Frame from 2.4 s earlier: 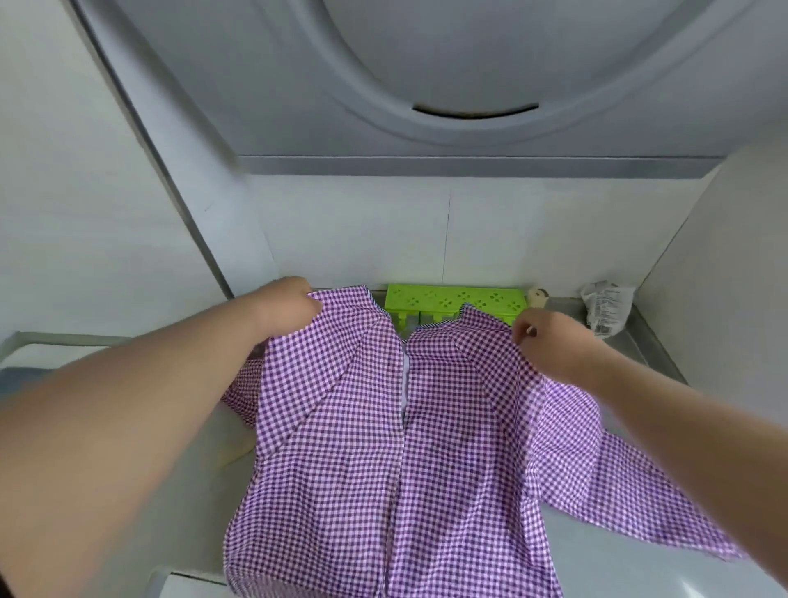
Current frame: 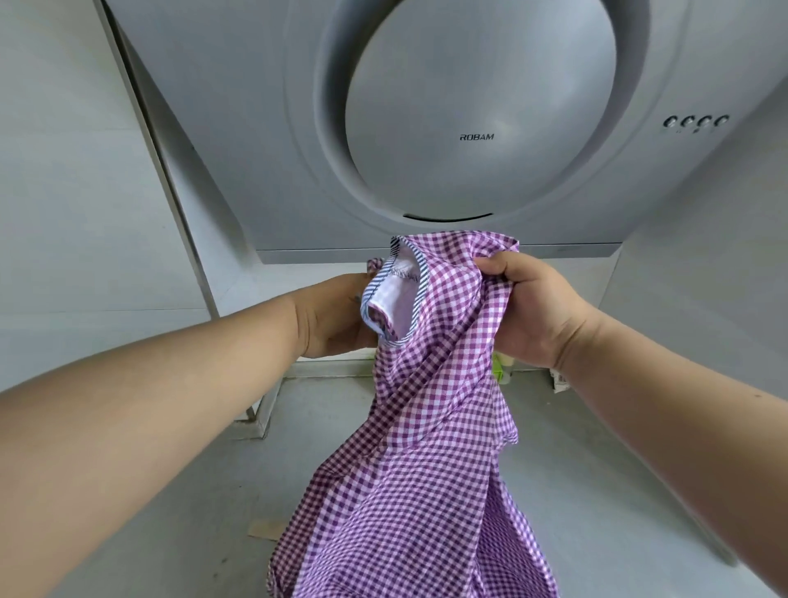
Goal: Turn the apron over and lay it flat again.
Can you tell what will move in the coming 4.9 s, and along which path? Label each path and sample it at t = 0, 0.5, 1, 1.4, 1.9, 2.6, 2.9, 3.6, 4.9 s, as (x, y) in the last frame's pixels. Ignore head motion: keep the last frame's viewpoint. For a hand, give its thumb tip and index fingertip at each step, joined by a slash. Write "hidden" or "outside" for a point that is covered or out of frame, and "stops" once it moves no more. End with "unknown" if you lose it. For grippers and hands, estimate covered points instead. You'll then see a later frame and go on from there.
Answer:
purple gingham long-sleeved apron: (425, 432) (380, 446) (360, 467) (373, 478) (374, 478) (296, 539) (227, 565) outside outside
right hand: (472, 271)/(435, 267) (478, 318)/(468, 321) (447, 335)/(423, 327) (435, 336)/(412, 329) (428, 393)/(419, 380) (358, 424)/(340, 420) (377, 510)/(374, 499) outside/(331, 480) (444, 548)/(478, 469)

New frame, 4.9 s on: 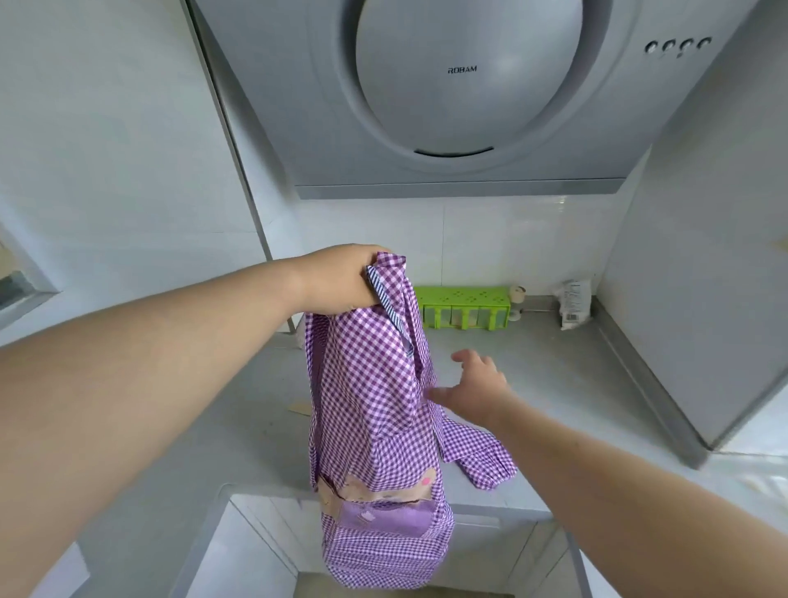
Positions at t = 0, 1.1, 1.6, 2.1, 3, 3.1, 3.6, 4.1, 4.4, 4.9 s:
purple gingham long-sleeved apron: (379, 425) (356, 405) (414, 396) (470, 400) (452, 417) (451, 417) (452, 406) (450, 410) (451, 411) (441, 404)
left hand: (401, 289)/(392, 290) (355, 293)/(349, 297) (419, 304)/(409, 309) (452, 316)/(443, 323) (404, 339)/(375, 349) (397, 349)/(369, 353) (388, 332)/(378, 319) (374, 394)/(366, 386) (370, 413)/(372, 394) (297, 384)/(296, 384)
right hand: (419, 394)/(458, 354) (493, 367)/(498, 386) (549, 343)/(581, 364) (509, 355)/(502, 346) (472, 395)/(494, 360) (461, 385)/(489, 359) (465, 381)/(498, 351) (429, 397)/(465, 369) (425, 404)/(464, 369) (421, 401)/(464, 368)

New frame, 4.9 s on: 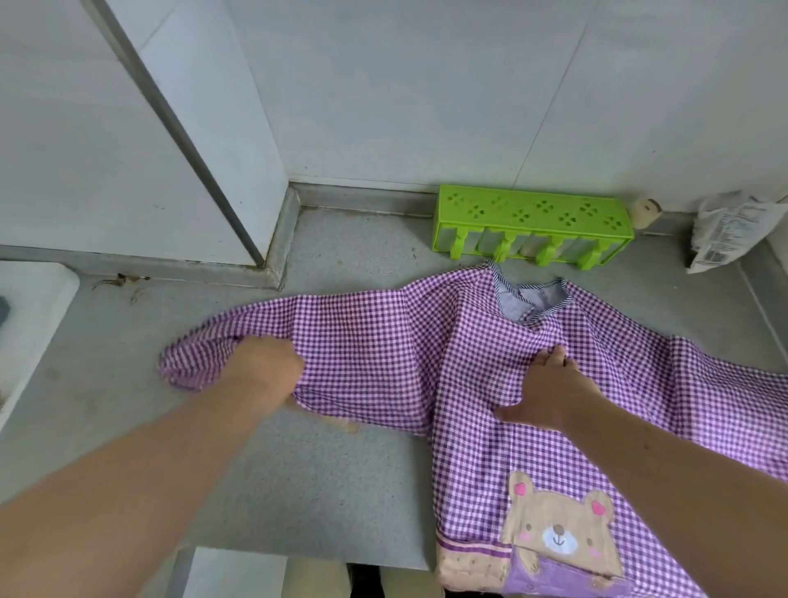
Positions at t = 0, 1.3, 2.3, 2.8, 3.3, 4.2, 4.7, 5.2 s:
purple gingham long-sleeved apron: (523, 425) (523, 420) (510, 431) (517, 434) (520, 434) (520, 445) (527, 451) (526, 457)
left hand: (280, 370)/(278, 364) (395, 435)/(381, 437) (399, 402)/(406, 413) (426, 493)/(432, 487) (438, 482)/(445, 471) outside/(443, 593) outside outside
right hand: (486, 409)/(549, 346) (495, 468)/(515, 380) (509, 477)/(517, 376) (510, 456)/(535, 361) (498, 480)/(532, 410) (521, 514)/(531, 406) stops

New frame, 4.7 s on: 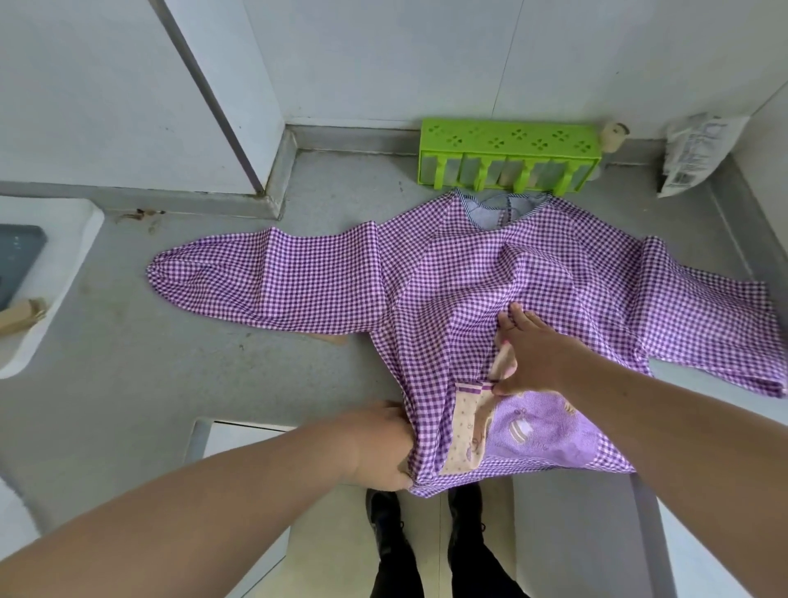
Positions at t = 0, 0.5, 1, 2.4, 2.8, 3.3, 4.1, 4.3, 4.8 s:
purple gingham long-sleeved apron: (492, 335) (492, 340) (491, 336) (463, 324) (468, 320) (469, 323) (471, 324) (468, 325) (467, 319)
left hand: (420, 466)/(421, 451) (415, 464)/(391, 476) (381, 393)/(362, 396) (341, 347)/(331, 348) (404, 392)/(431, 337) (427, 407)/(449, 323) (428, 393)/(431, 316) (426, 392)/(430, 312) (458, 385)/(478, 310)
right hand: (491, 389)/(500, 308) (490, 389)/(502, 306) (490, 392)/(502, 306) (492, 374)/(508, 301) (507, 374)/(517, 312) (610, 408)/(636, 409) (652, 409)/(643, 394) (642, 394)/(623, 390) (704, 339)/(691, 350)

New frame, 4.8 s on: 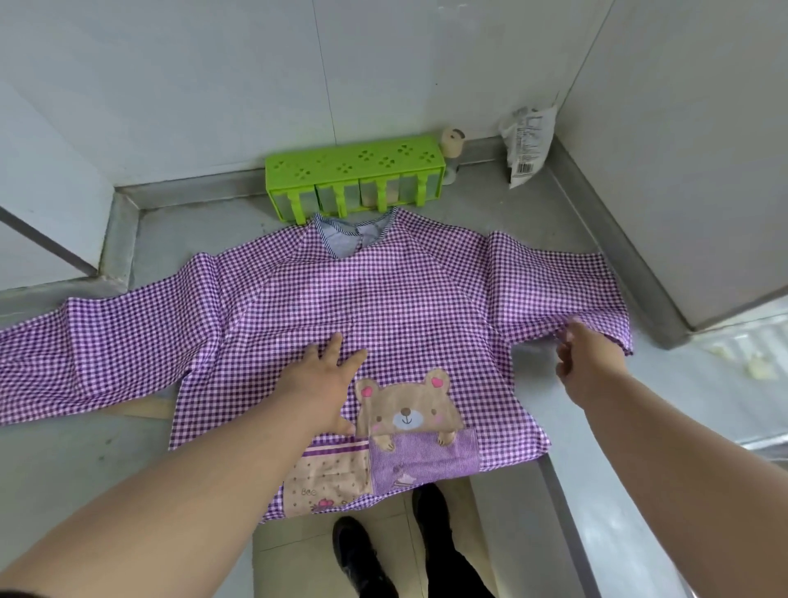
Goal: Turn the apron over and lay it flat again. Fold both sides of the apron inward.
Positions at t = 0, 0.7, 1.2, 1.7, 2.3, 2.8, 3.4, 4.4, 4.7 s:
purple gingham long-sleeved apron: (351, 355) (360, 350) (355, 355) (350, 354) (347, 350) (327, 345) (313, 344) (260, 347) (281, 338)
left hand: (355, 428)/(361, 343) (347, 411)/(347, 339) (265, 450)/(242, 366) (258, 427)/(238, 373) (214, 378)/(197, 379) (116, 376)/(102, 364) (32, 389)/outside outside (82, 242)/(80, 228)
right hand: (565, 318)/(558, 331) (539, 316)/(554, 313) (426, 418)/(414, 335) (383, 420)/(367, 343) (329, 368)/(315, 312) (279, 382)/(264, 307) (279, 384)/(262, 306) (224, 381)/(214, 330) (264, 334)/(263, 318)

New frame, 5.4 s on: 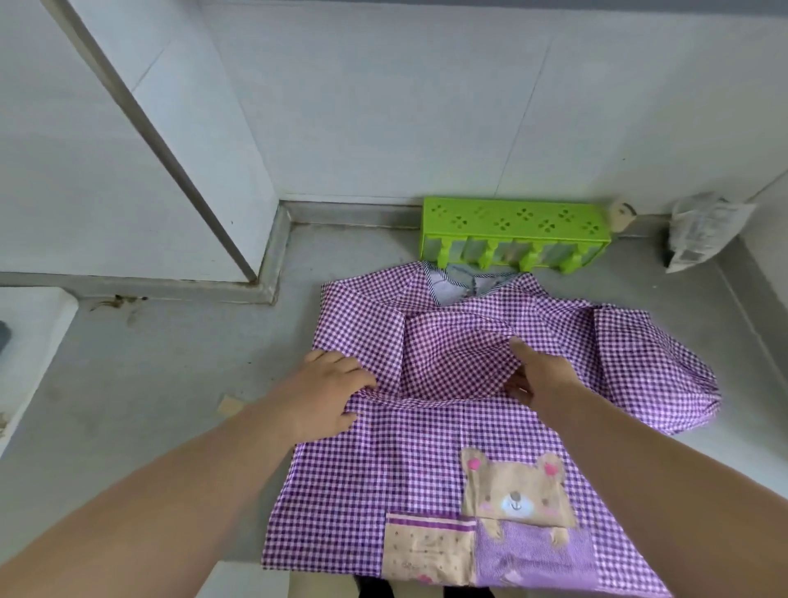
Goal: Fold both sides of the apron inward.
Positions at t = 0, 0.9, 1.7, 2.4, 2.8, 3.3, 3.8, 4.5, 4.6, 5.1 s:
purple gingham long-sleeved apron: (468, 419) (470, 421) (450, 417) (469, 413) (473, 416) (491, 423) (457, 428) (436, 418) stops
left hand: (364, 411)/(379, 379) (353, 372)/(324, 345) (381, 373)/(381, 325) (423, 400)/(468, 378) (431, 402)/(473, 380) (463, 325)/(455, 326) (416, 338)/(419, 339) (336, 331)/(330, 302) (367, 359)/(375, 324) (361, 395)/(343, 333)
right hand: (507, 341)/(507, 360) (518, 389)/(505, 366) (500, 400)/(509, 346) (664, 402)/(706, 437) (699, 393)/(686, 403) (558, 274)/(563, 284) (435, 373)/(419, 370) (494, 390)/(495, 339) (494, 391)/(493, 336) (520, 406)/(534, 328)

